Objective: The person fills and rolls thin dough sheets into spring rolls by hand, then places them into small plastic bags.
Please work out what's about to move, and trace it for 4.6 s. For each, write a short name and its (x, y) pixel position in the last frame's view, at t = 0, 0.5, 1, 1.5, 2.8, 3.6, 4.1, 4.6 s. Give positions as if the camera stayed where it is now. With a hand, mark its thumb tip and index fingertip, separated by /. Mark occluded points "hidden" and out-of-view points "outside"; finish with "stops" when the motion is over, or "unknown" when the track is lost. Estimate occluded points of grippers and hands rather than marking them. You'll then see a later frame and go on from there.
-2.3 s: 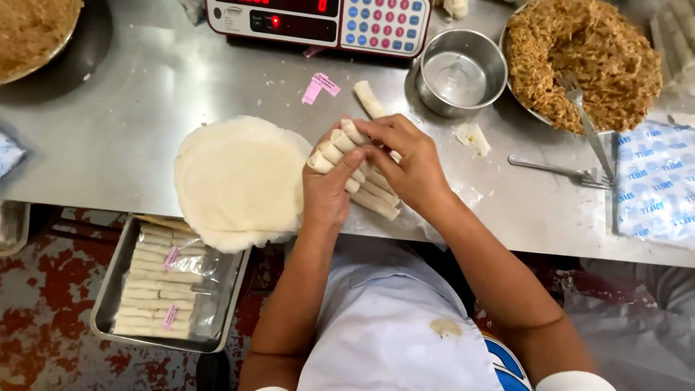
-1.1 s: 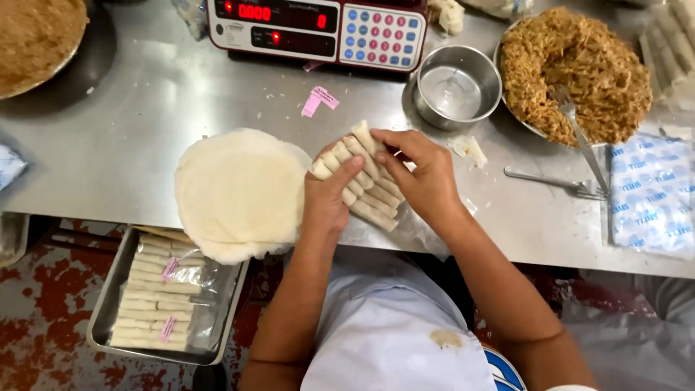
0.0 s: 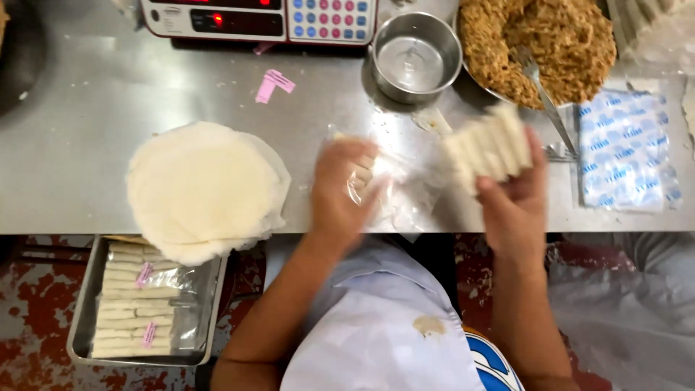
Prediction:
bunch of spring rolls: (489, 149) (461, 211) (455, 229) (454, 213) (392, 205) (393, 205) hidden hidden
clear plastic bag of spring rolls: (380, 185) (364, 178) (366, 185) (394, 187) (379, 191) (376, 190) (476, 203) (530, 185)
single spring roll: (515, 135) (488, 205) hidden hidden hidden hidden hidden hidden
left hand: (397, 186)/(379, 148) (434, 212)/(431, 214) (436, 206)/(430, 212) (389, 189)/(381, 173) (360, 194)/(350, 166) (311, 202)/(304, 174) (228, 200)/(220, 198) (212, 190)/(204, 189)
right hand: (472, 180)/(521, 132) (456, 234)/(504, 204) (442, 252)/(485, 217) (456, 242)/(465, 192) (403, 224)/(412, 171) (436, 219)/(462, 192) (544, 199)/(531, 191) unknown

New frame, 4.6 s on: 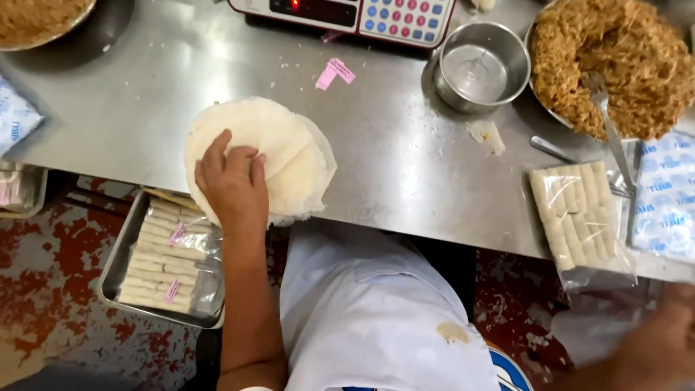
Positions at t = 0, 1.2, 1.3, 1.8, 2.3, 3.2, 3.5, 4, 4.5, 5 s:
thin dough wrapper for one spring roll: (264, 157) (421, 172) (425, 180) (409, 185) (403, 175) (437, 151) (411, 177) (402, 176) stops
left hand: (262, 162)/(256, 160) (397, 192)/(388, 177) (405, 199)/(390, 194) (382, 162)/(388, 151) (455, 214)/(456, 195) (389, 173)/(409, 169) (391, 221)/(400, 212) (416, 233)/(433, 218) (409, 231)/(429, 216) (411, 232)/(422, 217)

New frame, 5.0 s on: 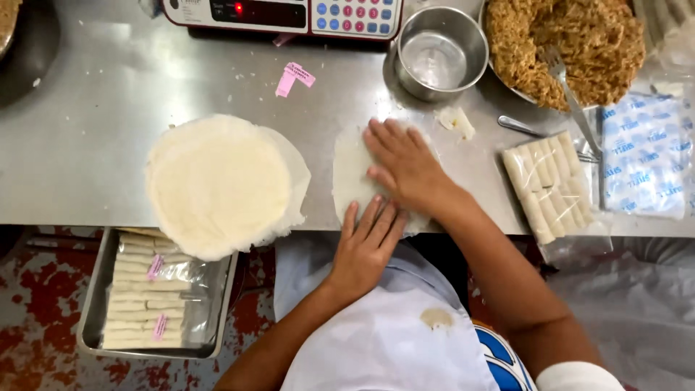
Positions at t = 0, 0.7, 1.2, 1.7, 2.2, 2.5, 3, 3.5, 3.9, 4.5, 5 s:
thin dough wrapper for one spring roll: (378, 176) (389, 171) (389, 171) (389, 171) (389, 171) (389, 171) (389, 171) (391, 172) (391, 164) (384, 155) (383, 160)
metal filling fork: (573, 103) (565, 69) (589, 82) (602, 70) (617, 57) (442, 184) (420, 204) (420, 170) (475, 139) (568, 88) (568, 88)
dollop of brown filling: hidden hidden hidden hidden (574, 46) (406, 184) (393, 204) (397, 195) (397, 195) hidden hidden
left hand: (395, 228)/(404, 212) (396, 218)/(398, 215) (388, 219)/(398, 213) (406, 227)/(396, 214) (406, 222)/(395, 217) (416, 244)/(385, 188) (399, 249)/(380, 185) (386, 223)/(388, 226) (384, 194)/(391, 190) (388, 190)/(392, 165) (352, 180)/(352, 181)
right hand: (371, 165)/(366, 132) (537, 98)/(545, 99) (609, 98)/(604, 89) (608, 28)/outside (648, 64)/(641, 55) (476, 192)/(454, 181) (473, 204)/(435, 200) (468, 178)/(446, 175) (602, 101)/(592, 77) (390, 192)/(392, 177) (409, 175)/(413, 169)

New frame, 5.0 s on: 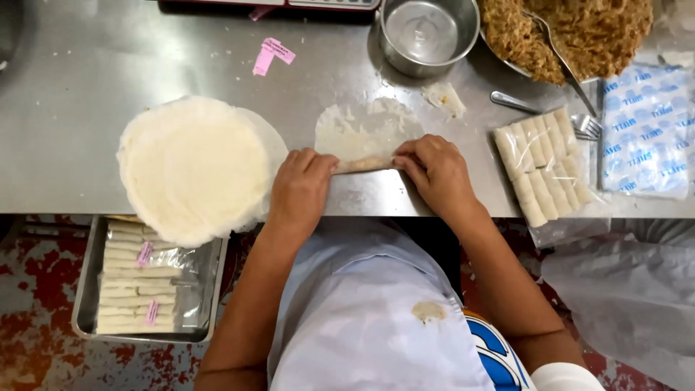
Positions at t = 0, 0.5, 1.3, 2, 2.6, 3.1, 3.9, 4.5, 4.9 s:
thin dough wrapper for one spring roll: (367, 143) (371, 136) (365, 132) (364, 131) (363, 157) (360, 158) (363, 151) (364, 146) (365, 142)
left hand: (332, 164)/(333, 166) (371, 162)/(375, 150) (361, 161)/(366, 154) (379, 157)/(377, 156) (377, 197)/(377, 180) (357, 202)/(357, 166) (354, 166)/(354, 157) (354, 156)/(359, 159) (346, 139)/(353, 131)
right hand: (393, 159)/(397, 153) (415, 158)/(422, 152) (383, 163)/(370, 165) (420, 64)/(411, 45) (381, 157)/(367, 118) (386, 185)/(382, 143) (376, 176)/(377, 166) (376, 160)/(376, 152) (381, 142)/(375, 140)

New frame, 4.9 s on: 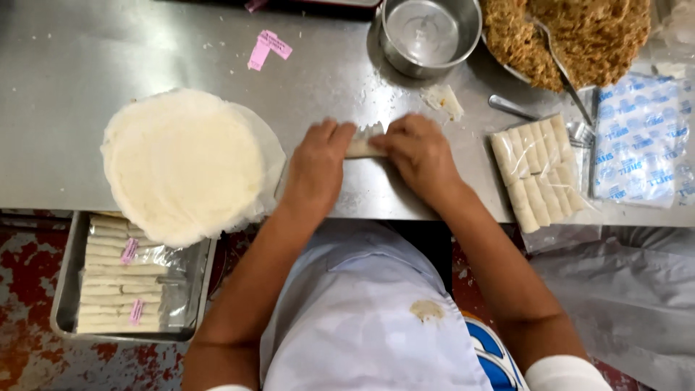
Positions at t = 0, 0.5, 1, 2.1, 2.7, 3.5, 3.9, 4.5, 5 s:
clear plastic bag of spring rolls: (538, 175) (538, 175) (538, 175) (538, 175) (509, 184) (356, 133) (357, 132) (351, 121) (359, 127)
thin dough wrapper for one spring roll: (365, 144) (368, 136) (374, 125) (437, 158) (445, 153) stops
left hand: (344, 139)/(352, 131) (349, 134)/(355, 131) (361, 116)/(363, 118) (426, 153)/(409, 112) (353, 151)/(328, 111) (397, 180)/(378, 134) (405, 180)/(413, 170) (413, 163)/(405, 138) (391, 139)/(388, 115)
right hand: (380, 143)/(374, 141) (380, 128)/(380, 123) (378, 132)/(373, 110) (571, 221)/(594, 193) (573, 126)/(551, 125) (408, 188)/(401, 161) (410, 197)/(416, 164) (397, 181)/(401, 148) (383, 195)/(388, 142)

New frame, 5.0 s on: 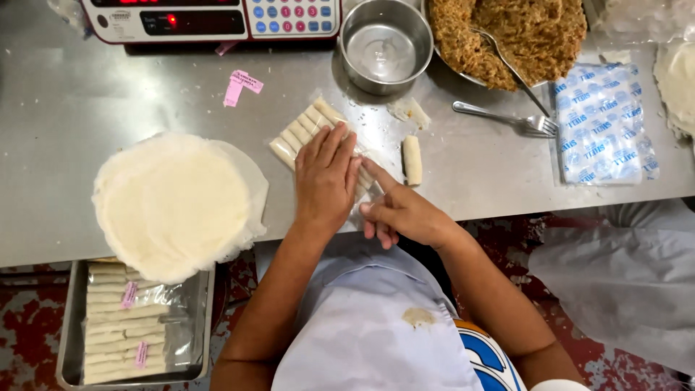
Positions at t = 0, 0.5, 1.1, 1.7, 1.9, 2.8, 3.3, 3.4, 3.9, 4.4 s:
thin dough wrapper for one spring roll: (412, 160) (413, 160) (414, 143) (433, 87) (430, 209) hidden hidden hidden hidden hidden
left hand: (360, 157)/(354, 135) (366, 164)/(356, 140) (378, 200)/(359, 151) (373, 179)/(360, 142) (372, 181)/(360, 143) (392, 213)/(394, 197) (368, 216)/(382, 199) (361, 215)/(377, 196) (239, 107)/(241, 106) (243, 81)/(243, 82)
right hand: (360, 210)/(360, 160) (409, 186)/(424, 171) (430, 152)/(425, 142) (447, 95)/(452, 86) (449, 213)/(453, 212) (384, 177)/(386, 151) (354, 192)/(364, 126) (358, 204)/(359, 136) (396, 185)/(386, 173) (426, 187)/(418, 178)

